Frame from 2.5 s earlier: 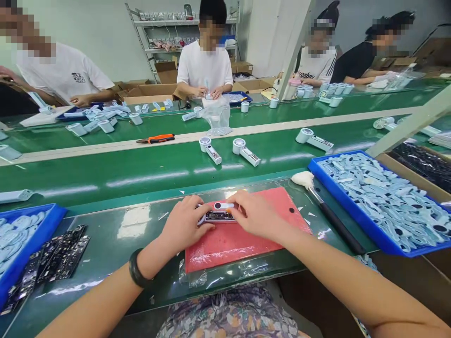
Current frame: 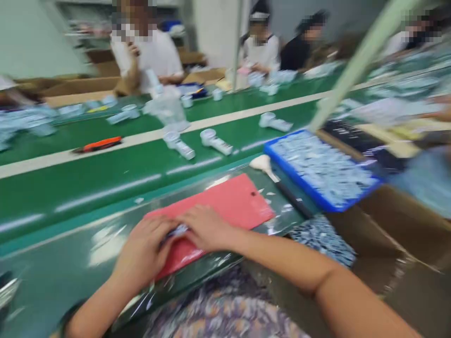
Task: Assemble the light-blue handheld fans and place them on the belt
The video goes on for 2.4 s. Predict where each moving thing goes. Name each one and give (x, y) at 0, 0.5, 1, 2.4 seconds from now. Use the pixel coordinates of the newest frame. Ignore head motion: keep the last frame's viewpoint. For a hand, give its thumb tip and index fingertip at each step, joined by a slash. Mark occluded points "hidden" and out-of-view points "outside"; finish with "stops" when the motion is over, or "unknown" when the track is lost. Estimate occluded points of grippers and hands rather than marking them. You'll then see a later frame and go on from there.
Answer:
light-blue handheld fan: (175, 233) (163, 245) (165, 238) (178, 212)
light-blue handle cover with black dot: (180, 229) (172, 238) (174, 234) hidden
mallet with white head and black handle: (280, 185) (280, 185) (280, 185) (217, 216)
left hand: (169, 238)/(176, 232) (160, 248)/(170, 235) (161, 243)/(171, 232) (183, 215)/(178, 211)
right hand: (174, 240)/(168, 228) (178, 242)/(170, 235) (178, 241)/(169, 230) (229, 225)/(212, 208)

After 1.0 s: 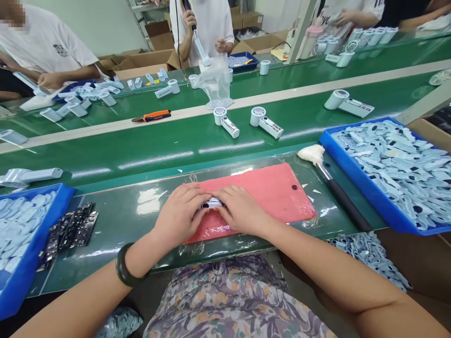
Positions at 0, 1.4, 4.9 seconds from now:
light-blue handheld fan: (209, 204) (223, 183) (212, 131)
mallet with white head and black handle: (331, 184) (255, 198) (330, 182)
left hand: (204, 207)/(212, 200) (223, 188)/(218, 184) (220, 201)/(222, 193)
right hand: (216, 209)/(209, 198) (270, 210)/(253, 188) (242, 196)/(236, 194)

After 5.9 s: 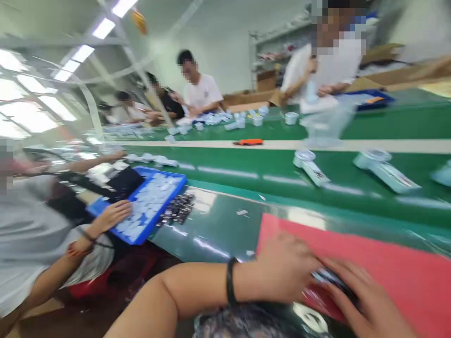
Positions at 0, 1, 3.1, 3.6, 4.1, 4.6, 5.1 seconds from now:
light-blue handheld fan: (321, 278) (307, 256) hidden (313, 161) stops
light-blue handle cover with black dot: (326, 276) (315, 257) hidden hidden hidden hidden hidden
light-blue handheld fan: hidden hidden hidden hidden hidden (302, 241) (306, 257)
light-blue handle cover with black dot: hidden hidden (384, 261) (360, 249) (397, 271) (312, 244) (320, 260)
left hand: (312, 280)/(311, 268) (301, 259)/(310, 255) unknown

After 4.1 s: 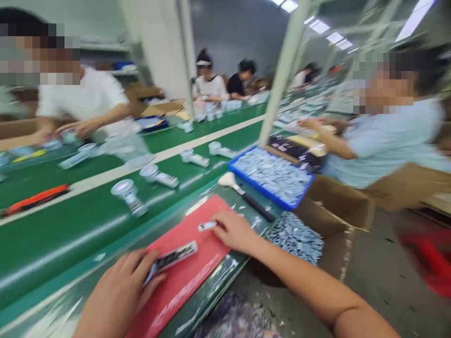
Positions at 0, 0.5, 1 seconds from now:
light-blue handheld fan: hidden (146, 280) (161, 285)
light-blue handle cover with black dot: (207, 226) (162, 266) (171, 273)
right hand: (207, 232)/(205, 229) (171, 265)/(170, 264) (175, 280)/(163, 268)

